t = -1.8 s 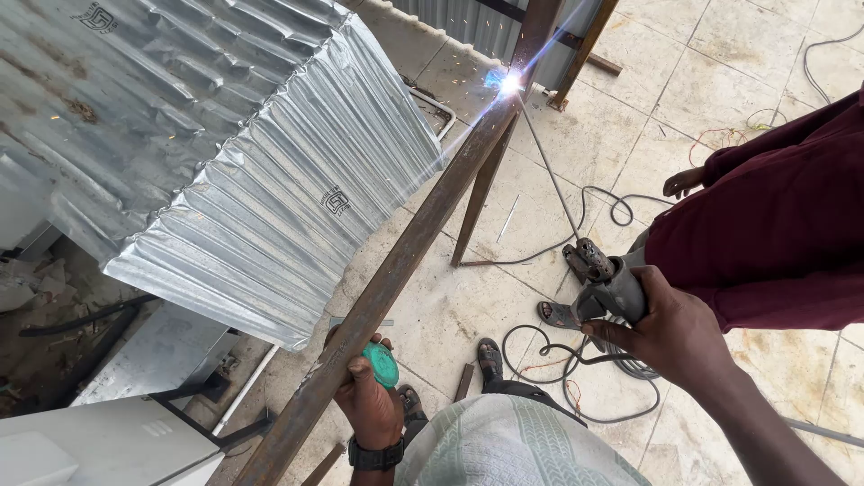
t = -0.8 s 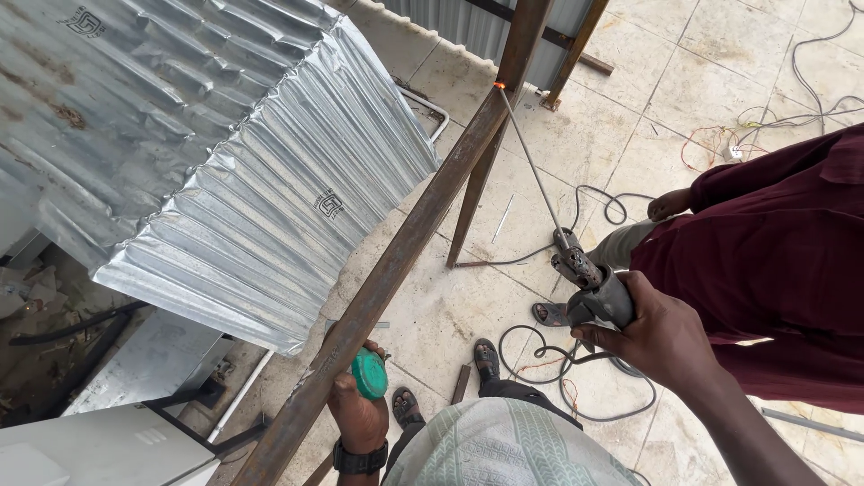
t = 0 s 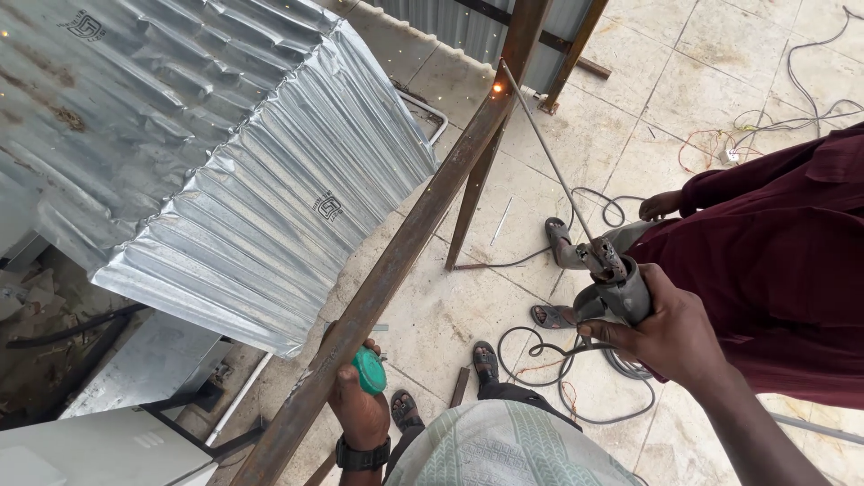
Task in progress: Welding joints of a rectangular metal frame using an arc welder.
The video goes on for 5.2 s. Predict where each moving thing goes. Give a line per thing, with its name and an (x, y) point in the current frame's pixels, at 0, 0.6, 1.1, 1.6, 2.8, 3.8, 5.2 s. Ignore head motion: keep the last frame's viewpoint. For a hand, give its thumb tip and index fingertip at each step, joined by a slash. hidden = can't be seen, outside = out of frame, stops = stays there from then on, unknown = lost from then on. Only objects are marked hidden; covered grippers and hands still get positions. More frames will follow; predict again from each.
black welding electrode holder with rod: (617, 288) (604, 287) (597, 286) (602, 299) (603, 286) stops
left hand: (346, 371)/(345, 327) (355, 358)/(352, 333) stops
right hand: (580, 327)/(617, 284) (573, 331)/(614, 293) (571, 328)/(612, 289) (571, 335)/(615, 299) (568, 322)/(609, 285) stops

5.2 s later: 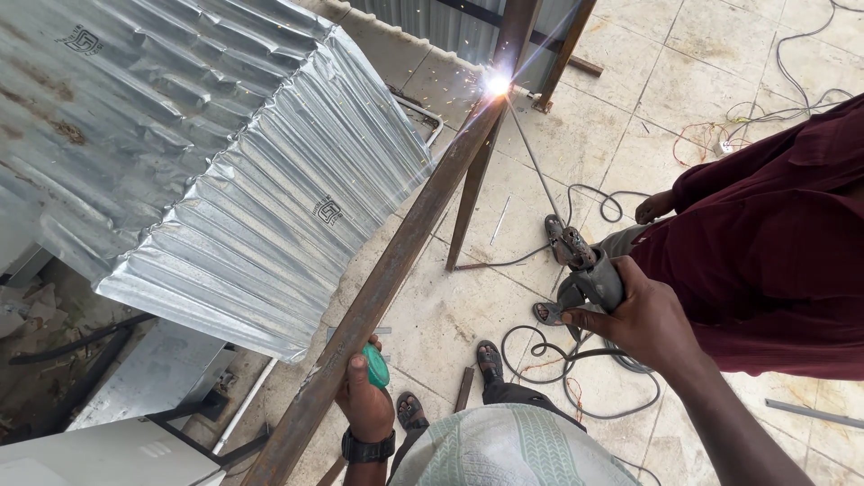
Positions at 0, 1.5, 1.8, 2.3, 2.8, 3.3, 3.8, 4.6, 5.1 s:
black welding electrode holder with rod: (593, 279) (584, 285) (590, 290) (584, 285) (640, 273) (544, 337) (641, 306) (575, 249) (564, 251)
green tape measure: (375, 366) (373, 366) (372, 367) (372, 368) (374, 369) (392, 392) (403, 362) (544, 304) hidden
left hand: (358, 356)/(353, 333) (356, 357)/(353, 334) (355, 358)/(350, 333) (355, 358)/(351, 335) (355, 361)/(351, 338) (402, 362)/(397, 343) (408, 353)/(417, 317) (578, 301)/(553, 287) (564, 298)/(546, 296)
right hand: (561, 318)/(600, 282) (560, 321)/(594, 277) (555, 323)/(597, 288) (556, 321)/(593, 284) (662, 291)/(623, 266) (529, 368)/(550, 318) (604, 336)/(646, 292) (550, 268)/(569, 235) (541, 277)/(558, 238)

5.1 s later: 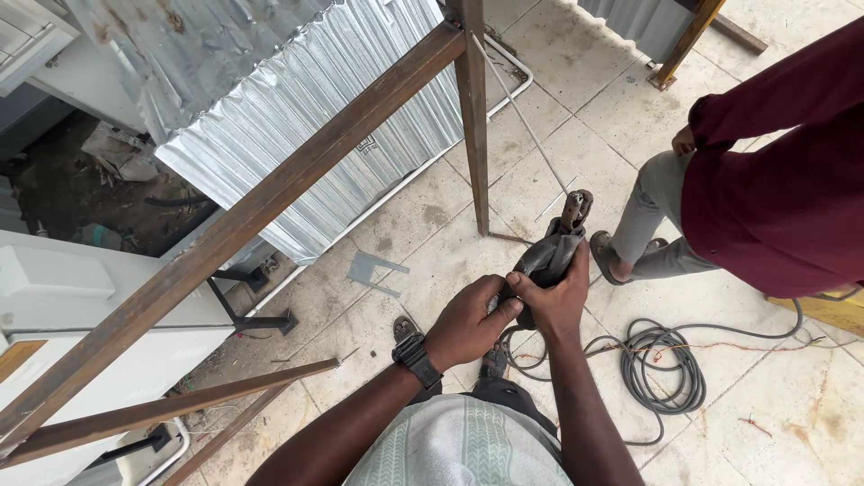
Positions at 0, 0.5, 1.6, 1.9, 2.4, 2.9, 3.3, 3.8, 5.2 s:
black welding electrode holder with rod: (551, 257) (549, 258) (562, 261) (540, 259) (537, 266) (642, 314) (752, 379) (593, 294) (543, 285)
green tape measure: hidden hidden (316, 163) (306, 141) (314, 147) (287, 144) (290, 121) (291, 147) (281, 136)
left hand: (520, 304)/(511, 294) (516, 306)/(507, 301) (356, 180)/(329, 132) (343, 157)/(321, 124) (354, 160)/(323, 133) (325, 168)/(296, 141) (329, 146)/(297, 124) (329, 160)/(298, 142) (316, 157)/(285, 136)
right hand: (510, 273)/(554, 241) (505, 278)/(552, 235) (548, 275)/(565, 243) (496, 277)/(540, 240) (493, 287)/(539, 245) (632, 300)/(645, 300) (794, 358)/(782, 363) (561, 296)/(593, 278) (504, 307)/(550, 254)

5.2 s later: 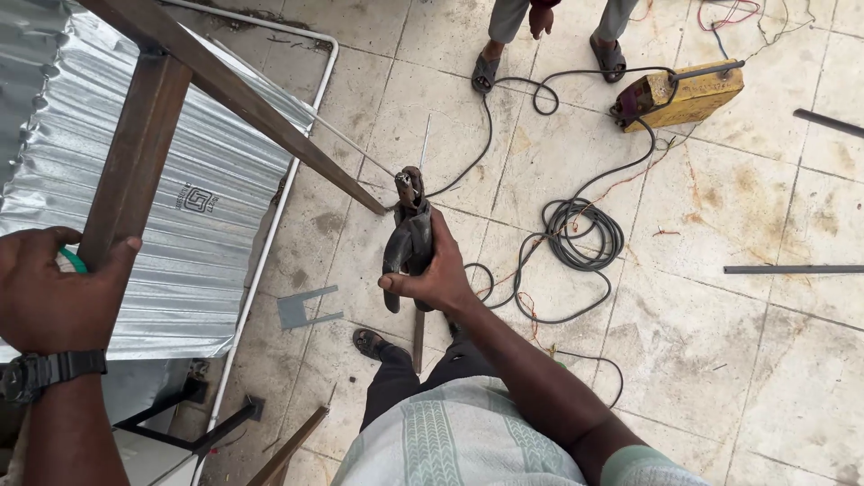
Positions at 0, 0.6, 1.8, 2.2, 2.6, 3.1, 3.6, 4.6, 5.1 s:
green tape measure: (70, 261) (108, 254) (109, 257) (112, 258) (112, 257) (108, 257) (109, 257) stops
left hand: (128, 257)/(78, 258) (159, 238)/(106, 238) (160, 239)/(111, 241) (163, 242)/(113, 241) (163, 242)/(114, 242) (163, 242)/(112, 241) (159, 244)/(109, 245) (161, 243)/(114, 242) (165, 244)/(117, 243)
right hand: (382, 283)/(403, 208) (381, 274)/(406, 219) (370, 276)/(393, 218) (369, 277)/(392, 214) (367, 275)/(389, 213) (365, 278)/(389, 216) (370, 276)/(394, 214) (367, 273)/(390, 217) (374, 271)/(399, 213)

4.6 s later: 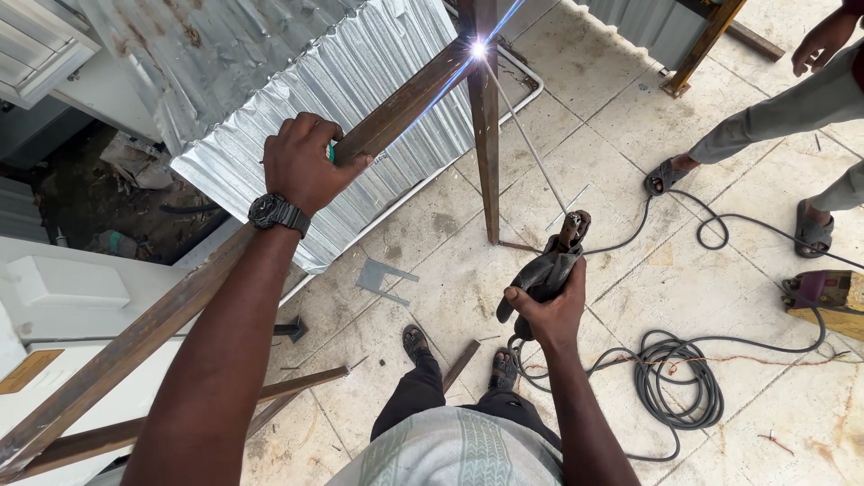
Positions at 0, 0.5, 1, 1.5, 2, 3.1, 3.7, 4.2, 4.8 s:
right hand: (507, 289)/(549, 254) (513, 291)/(559, 256) (507, 289)/(551, 252) (505, 288)/(547, 254) (510, 290)/(554, 253) (494, 295)/(553, 240) (507, 300)/(557, 255) (487, 295)/(539, 243) (482, 297)/(534, 246)

